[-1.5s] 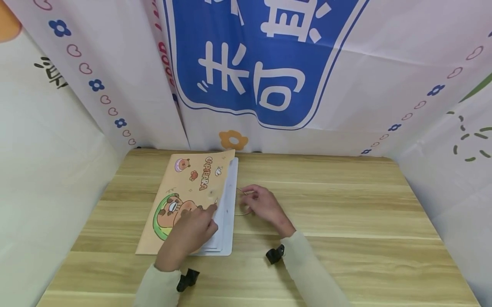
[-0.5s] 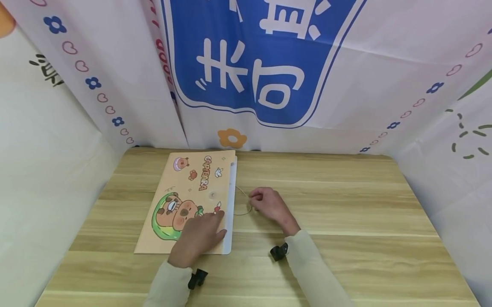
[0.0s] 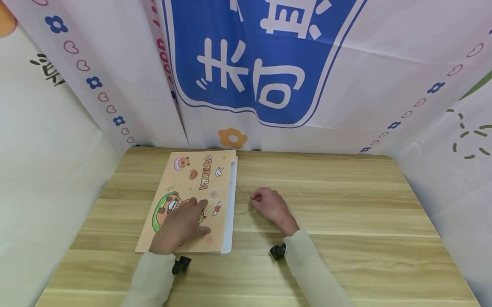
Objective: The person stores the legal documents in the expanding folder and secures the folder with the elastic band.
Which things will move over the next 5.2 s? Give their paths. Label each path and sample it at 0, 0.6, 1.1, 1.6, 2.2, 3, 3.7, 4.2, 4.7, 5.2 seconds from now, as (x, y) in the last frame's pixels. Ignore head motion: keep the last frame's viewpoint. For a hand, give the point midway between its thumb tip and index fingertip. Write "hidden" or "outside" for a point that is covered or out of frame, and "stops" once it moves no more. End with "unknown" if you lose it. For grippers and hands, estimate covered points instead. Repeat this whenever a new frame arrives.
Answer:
thin elastic band loop: (249, 203) (247, 203) (245, 203) (240, 206) (239, 207) (242, 204) (240, 201) (238, 200) (231, 202) (229, 204)
right hand: (244, 201) (244, 204) (239, 200) (231, 201) (232, 198) (239, 207) (235, 198) (232, 194) (225, 195) (220, 200)

